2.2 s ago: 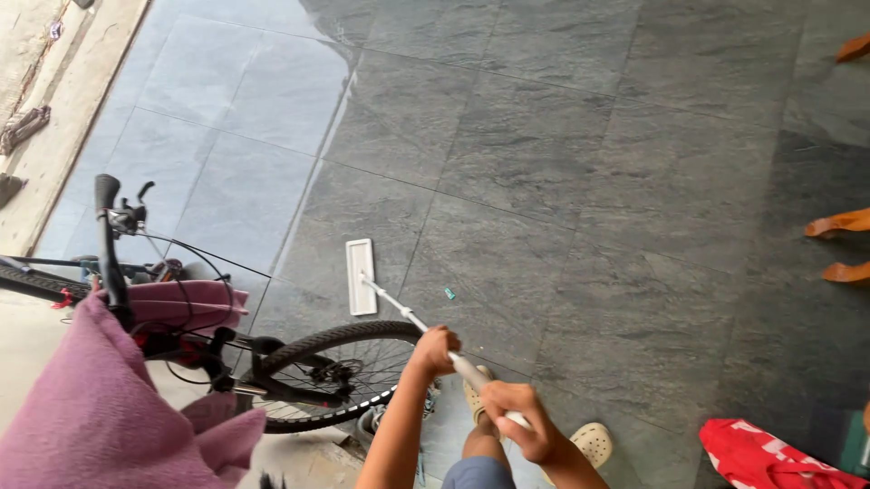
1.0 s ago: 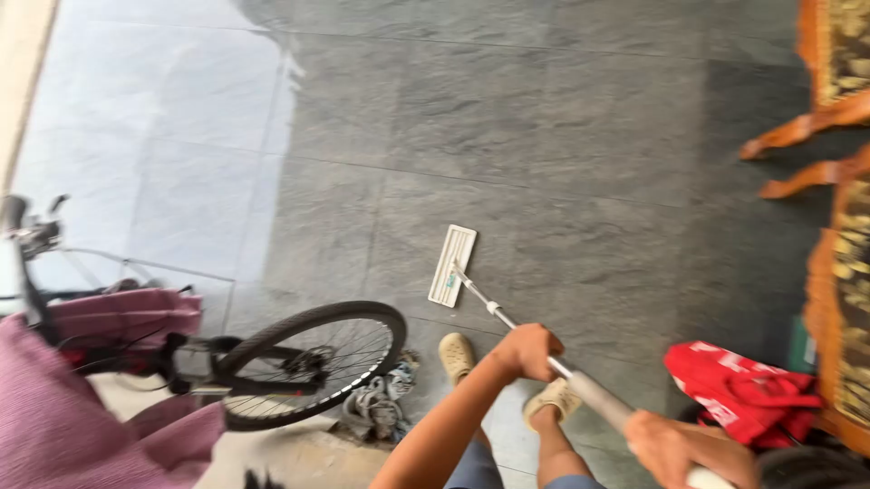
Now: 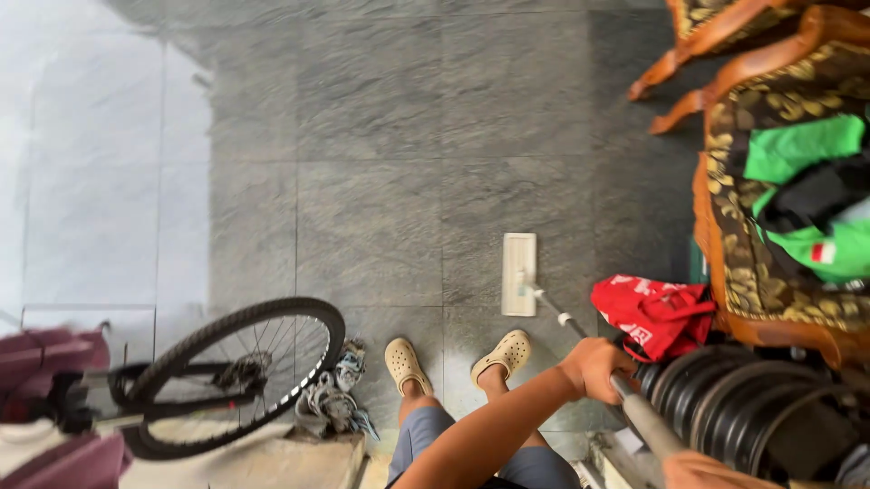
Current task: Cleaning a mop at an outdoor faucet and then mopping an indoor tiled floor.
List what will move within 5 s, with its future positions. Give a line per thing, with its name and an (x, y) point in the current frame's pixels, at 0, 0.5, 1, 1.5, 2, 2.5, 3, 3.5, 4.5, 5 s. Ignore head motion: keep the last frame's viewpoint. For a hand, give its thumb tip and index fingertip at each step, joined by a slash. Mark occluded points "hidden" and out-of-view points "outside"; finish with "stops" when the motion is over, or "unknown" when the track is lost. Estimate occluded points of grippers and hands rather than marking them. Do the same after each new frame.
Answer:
white flat mop with long handle: (576, 330) (384, 334) (354, 255) (657, 205) (606, 321) (338, 364) (563, 407) outside outside outside
left hand: (628, 388)/(613, 381) (446, 379)/(445, 368) (404, 272)/(398, 274) (672, 263)/(664, 250) (614, 384)/(606, 372) (383, 364)/(372, 369) (587, 448)/(573, 439) outside outside outside

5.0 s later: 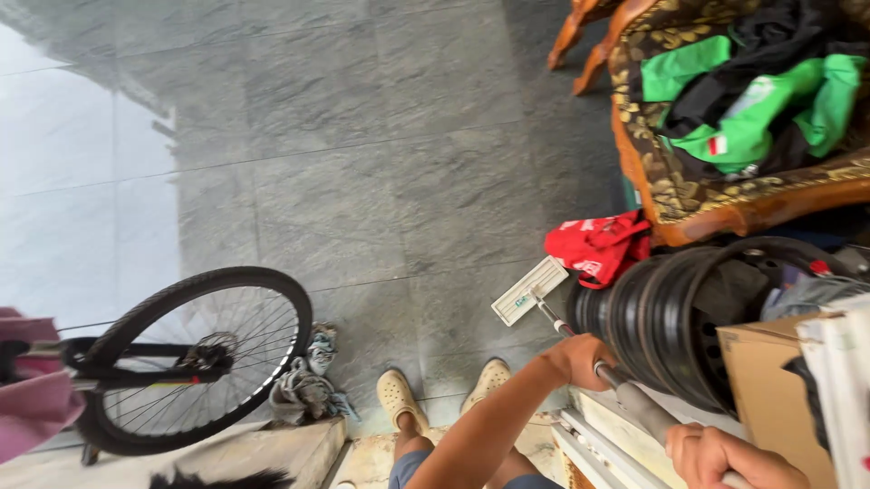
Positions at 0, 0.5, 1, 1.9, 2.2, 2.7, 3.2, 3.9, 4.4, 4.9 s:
white flat mop with long handle: (567, 333) (353, 323) (391, 332) (458, 336) (329, 366) (481, 344) (455, 294) (144, 245) (67, 285) (205, 216)
left hand: (610, 384)/(611, 370) (415, 356)/(403, 350) (456, 358)/(445, 355) (522, 377)/(511, 370) (394, 381)/(383, 384) (540, 378)/(538, 365) (507, 320)/(498, 316) (236, 248)/(222, 245) (158, 242)/(156, 259) (287, 172)/(280, 187)
right hand: outside/(723, 488) (473, 429)/(472, 428) (485, 459)/(500, 450) (641, 463)/(646, 453) outside (653, 465)/(670, 447) (617, 385)/(626, 385) (222, 206)/(234, 210) (60, 171)/(86, 173) (221, 73)/(246, 80)

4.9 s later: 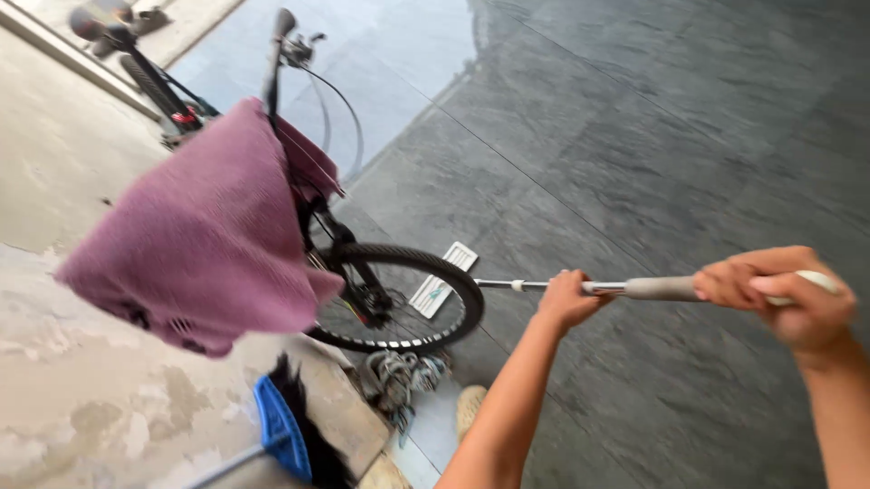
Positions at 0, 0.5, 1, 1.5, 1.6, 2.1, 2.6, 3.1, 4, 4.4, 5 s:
white flat mop with long handle: (534, 285) outside outside outside outside outside outside outside outside outside outside
left hand: (615, 298)/(587, 291) outside outside outside outside outside outside outside outside outside outside
right hand: (770, 290)/(775, 308) outside outside outside outside outside outside outside outside outside outside

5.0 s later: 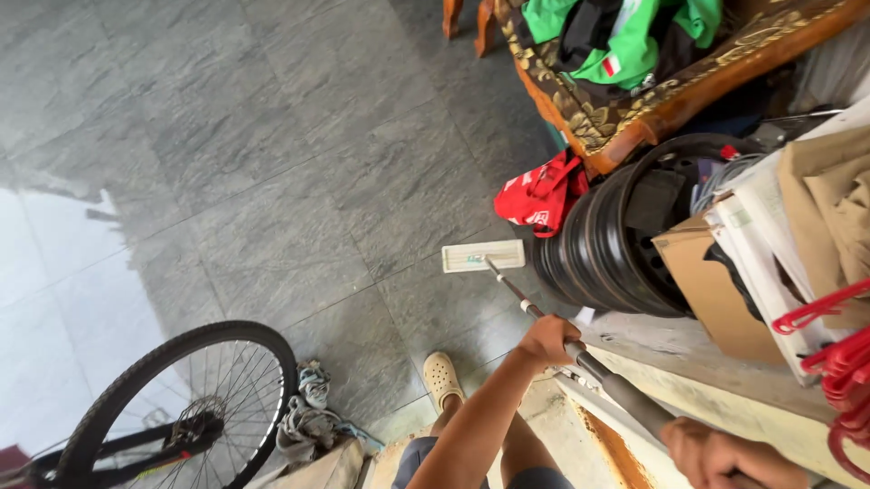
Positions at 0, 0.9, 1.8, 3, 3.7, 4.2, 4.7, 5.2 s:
white flat mop with long handle: (536, 312) (478, 407) outside outside outside (615, 484) outside outside
left hand: (578, 355)/(573, 348) (510, 388)/(505, 391) outside outside outside/(550, 488) outside/(659, 482) outside outside/(600, 480)
right hand: outside/(720, 488) outside outside outside outside outside outside outside

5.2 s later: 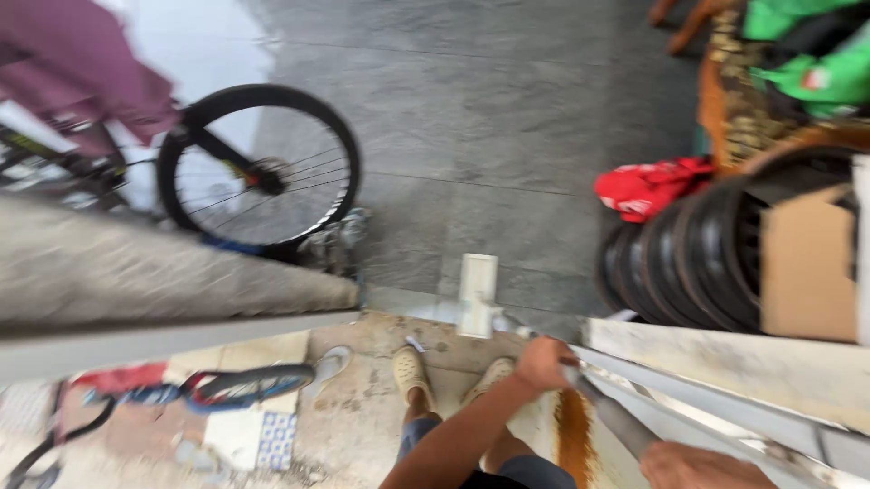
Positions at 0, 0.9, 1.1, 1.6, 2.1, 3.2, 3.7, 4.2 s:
white flat mop with long handle: (527, 334) (405, 317) (407, 318) (599, 350) (502, 308) (605, 272) (543, 259) (361, 235)
left hand: (573, 378)/(576, 366) (460, 343)/(459, 338) (458, 344)/(460, 338) (632, 400)/(636, 392) (539, 349)/(539, 339) (632, 301)/(624, 286) (558, 285)/(561, 279) (418, 258)/(403, 254)
right hand: (664, 479)/outside (514, 450)/(537, 442) (518, 438)/(540, 433) outside (552, 470)/(588, 467) (700, 339)/(718, 359) (554, 328)/(579, 334) (400, 311)/(425, 305)

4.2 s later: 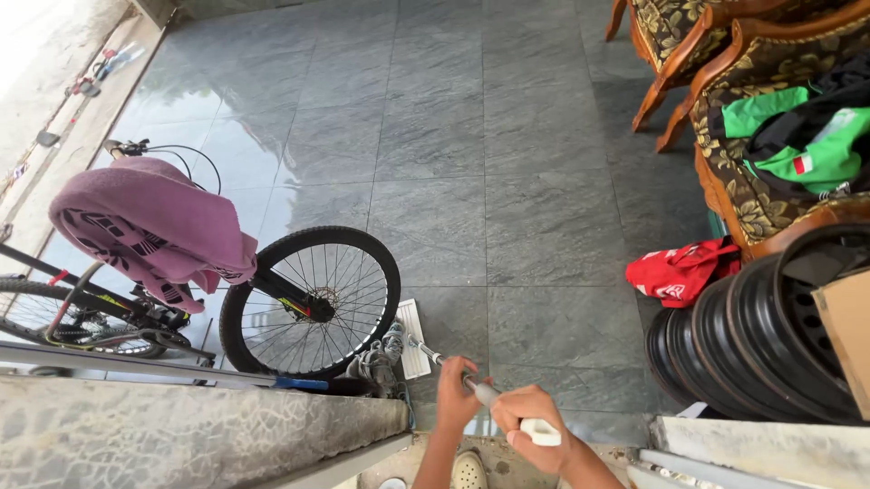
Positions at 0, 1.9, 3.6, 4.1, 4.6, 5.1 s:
white flat mop with long handle: (442, 361) (482, 289) (579, 275) (514, 227) (477, 248) (479, 322)
left hand: (488, 375)/(473, 372) (514, 336)/(509, 332) (614, 318)/(609, 310) (535, 272)/(531, 265) (509, 293)/(499, 292) (519, 354)/(507, 356)
right hand: (507, 438)/(527, 428) (528, 367)/(540, 379) unknown

